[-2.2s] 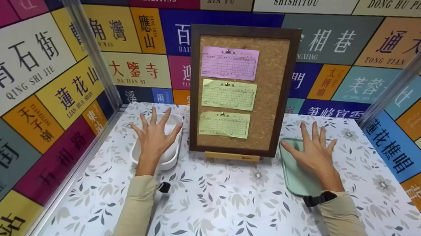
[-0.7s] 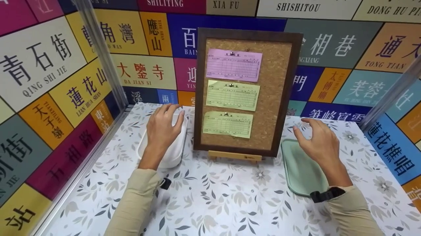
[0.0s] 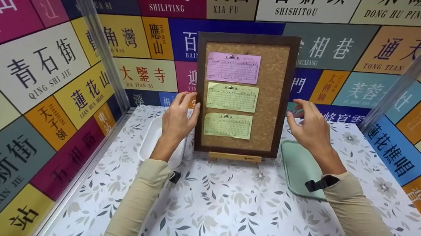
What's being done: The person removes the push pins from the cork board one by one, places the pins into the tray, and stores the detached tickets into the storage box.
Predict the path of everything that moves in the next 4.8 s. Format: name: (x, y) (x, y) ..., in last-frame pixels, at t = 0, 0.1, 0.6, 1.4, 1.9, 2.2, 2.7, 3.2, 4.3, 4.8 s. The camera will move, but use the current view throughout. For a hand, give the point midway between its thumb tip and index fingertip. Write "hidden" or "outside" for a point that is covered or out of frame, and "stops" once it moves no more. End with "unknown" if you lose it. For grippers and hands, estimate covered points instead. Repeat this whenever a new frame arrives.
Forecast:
left hand: (202, 96) (204, 94) (205, 82) (212, 67) (212, 61) (213, 61) (213, 64) (214, 68) stops
right hand: (294, 105) (293, 103) (287, 93) (264, 80) (253, 77) (250, 76) (246, 74) (240, 70) (237, 57) (237, 54)

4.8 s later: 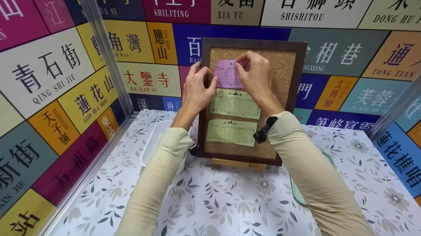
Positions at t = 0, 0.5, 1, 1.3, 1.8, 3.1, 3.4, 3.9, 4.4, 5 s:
pink paper ticket: (235, 74) (234, 74) (233, 75) (230, 74) (226, 78) (210, 99) (203, 106) (186, 119) (180, 123) (180, 137)
metal push pin: (236, 63) (236, 64) (240, 65) (249, 67) (262, 77) (301, 115) (306, 124) (306, 137) (302, 150) (300, 162)
left hand: (219, 76) (219, 76) (215, 75) (210, 74) (206, 78) (191, 100) (184, 105) (174, 111) (173, 115) (169, 116)
right hand: (242, 60) (241, 62) (246, 65) (255, 66) (267, 76) (305, 113) (309, 122) (309, 137) (305, 147) (305, 160)

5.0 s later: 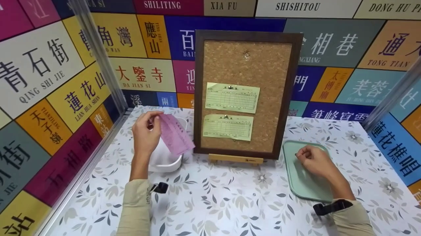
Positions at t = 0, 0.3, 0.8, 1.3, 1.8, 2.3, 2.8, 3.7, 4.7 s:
pink paper ticket: (174, 134) (162, 140) (164, 138) (163, 149) stops
metal push pin: (297, 155) (296, 162) (295, 164) (296, 164) (296, 163) (295, 163) (295, 163) hidden hidden
left hand: (164, 112) (162, 113) (163, 117) (166, 117) (168, 117) (175, 113) (190, 104) (210, 88) (212, 84)
right hand: (301, 153) (300, 159) (300, 162) (302, 160) (301, 158) (298, 146) (288, 126) (250, 101) (237, 90)

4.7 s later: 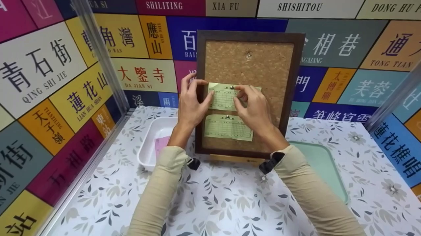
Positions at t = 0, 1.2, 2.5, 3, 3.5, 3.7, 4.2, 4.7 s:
light green paper ticket: (233, 98) (231, 98) (230, 99) (232, 98) (233, 98) (230, 97) (218, 105) (201, 116)
metal push pin: (232, 87) (232, 87) (232, 89) (238, 93) (250, 95) (257, 98) (282, 111) (300, 130)
left hand: (214, 85) (216, 84) (217, 85) (215, 85) (212, 86) (209, 86) (197, 88) (181, 98)
right hand: (238, 90) (237, 86) (237, 89) (242, 92) (254, 93) (262, 95) (286, 110) (304, 129)

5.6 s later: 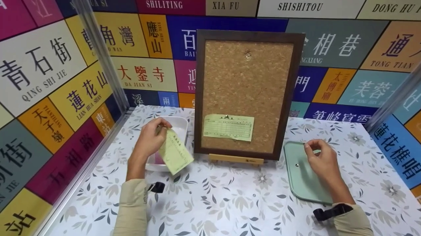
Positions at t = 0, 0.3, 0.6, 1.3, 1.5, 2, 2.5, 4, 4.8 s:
light green paper ticket: (174, 151) (164, 150) stops
metal push pin: (306, 144) (307, 146) (305, 153) (304, 161) (303, 161) (302, 162) hidden (301, 160) (301, 160)
left hand: (172, 125) (167, 133) (169, 134) (174, 132) (175, 132) (180, 129) (192, 119) (211, 116) (213, 120)
right hand: (309, 141) (311, 144) (309, 149) (308, 158) (307, 159) (306, 159) (298, 145) (240, 124) (232, 116)

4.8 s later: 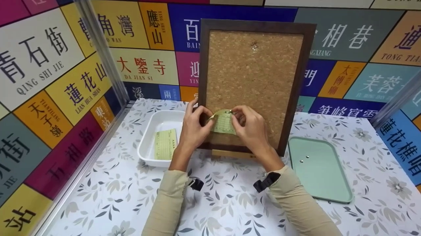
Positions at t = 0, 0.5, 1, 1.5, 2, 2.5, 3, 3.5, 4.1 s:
light green paper ticket: (226, 122) (226, 123) (226, 122) (229, 122) (234, 122) (229, 119) (210, 114) (191, 124) (169, 141)
metal push pin: (231, 111) (230, 113) (230, 113) (237, 119) (273, 130) (302, 135) (313, 136) (314, 142) (311, 152)
left hand: (217, 115) (217, 115) (217, 115) (217, 115) (216, 115) (212, 113) (195, 107) (181, 107) (166, 122)
right hand: (236, 111) (236, 110) (235, 111) (242, 117) (279, 128) (309, 132) (318, 133) (321, 140) (317, 147)

